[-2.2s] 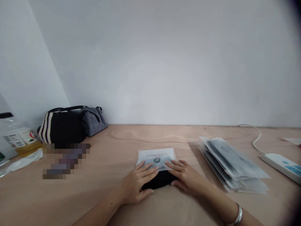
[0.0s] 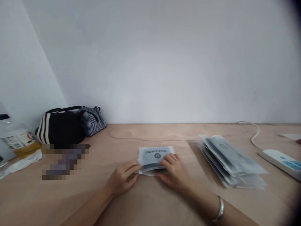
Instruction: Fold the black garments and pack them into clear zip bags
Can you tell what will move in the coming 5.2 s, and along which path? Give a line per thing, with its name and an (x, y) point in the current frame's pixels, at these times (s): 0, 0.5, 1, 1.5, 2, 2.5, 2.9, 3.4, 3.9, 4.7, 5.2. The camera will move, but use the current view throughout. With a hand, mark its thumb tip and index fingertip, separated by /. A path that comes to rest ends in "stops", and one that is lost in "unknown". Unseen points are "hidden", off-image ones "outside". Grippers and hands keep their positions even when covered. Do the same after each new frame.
frosted clear zip bag with logo: (157, 158) (157, 157) (159, 160) (159, 161) (157, 160) (189, 132) (233, 152) (232, 151) (232, 151) (232, 152) (157, 153)
black garment: (157, 163) (156, 161) (159, 163) (159, 163) (157, 162) (189, 134) hidden hidden hidden hidden (158, 155)
left hand: (136, 173)/(143, 167) (136, 170)/(139, 174) (146, 170)/(151, 155) (156, 163)/(156, 152) (134, 149)/(138, 147) (136, 149)/(141, 150) (139, 151)/(140, 148) (151, 169)/(149, 155) unknown
right hand: (160, 175)/(160, 167) (154, 173)/(156, 176) (170, 173)/(167, 159) (157, 169)/(156, 151) (160, 176)/(149, 165) (187, 140)/(176, 129) (199, 141)/(199, 132) (166, 166)/(167, 153) (166, 167)/(167, 154) (218, 144)/(215, 142) (166, 151)/(159, 151)

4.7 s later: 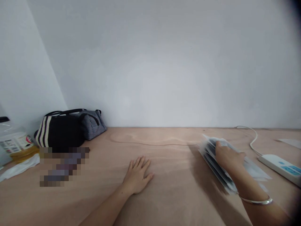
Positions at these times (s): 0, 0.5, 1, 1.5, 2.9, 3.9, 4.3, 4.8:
frosted clear zip bag with logo: (234, 158) (161, 159) (136, 179) (134, 178) (133, 176) (132, 177) (105, 176) (103, 177)
black garment: hidden (161, 160) (138, 181) (136, 179) (137, 177) (174, 161) (183, 156) (181, 155)
right hand: (220, 149)/(216, 147) (168, 156)/(162, 156) (160, 157)/(159, 159) (151, 152)/(152, 153) (148, 160)/(142, 159) (174, 162)/(174, 152) (178, 158)/(178, 150) (188, 154)/(187, 146)

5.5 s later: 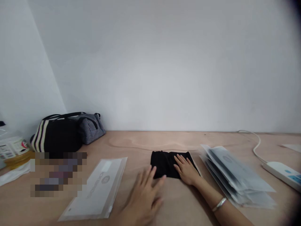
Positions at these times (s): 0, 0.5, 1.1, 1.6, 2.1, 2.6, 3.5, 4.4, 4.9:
black garment: (173, 165) (164, 164) (161, 163) (160, 162) (160, 162) (165, 186) stops
frosted clear zip bag with logo: (235, 168) (235, 168) (235, 168) (235, 168) (235, 168) (235, 168) (235, 168) (144, 195) (145, 195)
left hand: (163, 198)/(165, 176) (148, 173)/(137, 160) (155, 164)/(148, 154) (145, 154)/(142, 149) (142, 154)/(143, 148) (150, 184)/(152, 171) unknown
right hand: (175, 165)/(175, 157) (174, 165)/(174, 157) (173, 163)/(173, 156) (179, 155)/(175, 151) (184, 155)/(181, 153) (177, 186)/(174, 174) (213, 156)/(212, 149) (166, 191)/(159, 173) (169, 184)/(167, 176)

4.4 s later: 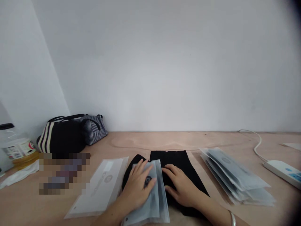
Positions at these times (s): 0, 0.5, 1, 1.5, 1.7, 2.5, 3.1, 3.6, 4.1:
black garment: hidden hidden hidden hidden hidden hidden hidden (159, 186) (179, 171)
left hand: (155, 178)/(154, 165) (164, 189)/(159, 167) (160, 183)/(158, 168) (160, 183)/(158, 168) unknown
right hand: (167, 188)/(161, 171) (171, 182)/(168, 175) (157, 160)/(157, 162) (161, 176)/(164, 181) (163, 183)/(165, 190) (164, 190)/(165, 195) (169, 200)/(170, 205) (153, 174)/(156, 177) (178, 162)/(178, 162)

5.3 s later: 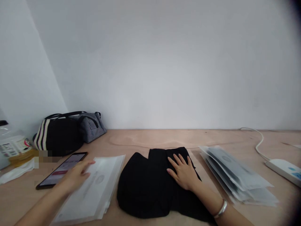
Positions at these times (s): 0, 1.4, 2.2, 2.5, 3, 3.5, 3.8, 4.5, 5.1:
black garment: (180, 166) (182, 162) (171, 159) (171, 159) (171, 159) (162, 160) (162, 160) (161, 160) (165, 183)
right hand: (168, 170)/(168, 158) (187, 155)/(189, 143) (192, 171)/(181, 168) (187, 165)/(180, 163) (180, 167)/(176, 159) (180, 167)/(176, 159) (180, 165)/(176, 159) (189, 153)/(181, 149) (176, 181)/(173, 168)

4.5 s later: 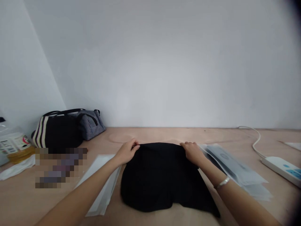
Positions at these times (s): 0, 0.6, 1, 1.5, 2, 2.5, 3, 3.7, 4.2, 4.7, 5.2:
black garment: (161, 157) (165, 180) (165, 179) (169, 181) stops
frosted zip bag containing a black garment: (232, 163) (232, 163) (232, 163) (232, 163) (159, 165) (152, 177) (136, 190) (138, 187) stops
left hand: (139, 147)/(140, 148) (150, 180)/(151, 166) unknown
right hand: (189, 151)/(181, 147) (176, 178)/(172, 165) (176, 175)/(172, 164) (219, 157)/(216, 156) (181, 163)/(170, 155) (173, 173)/(172, 162) (172, 173)/(172, 162) (166, 165)/(166, 165) (153, 159)/(154, 160) (154, 170)/(158, 173) (157, 199)/(160, 201)

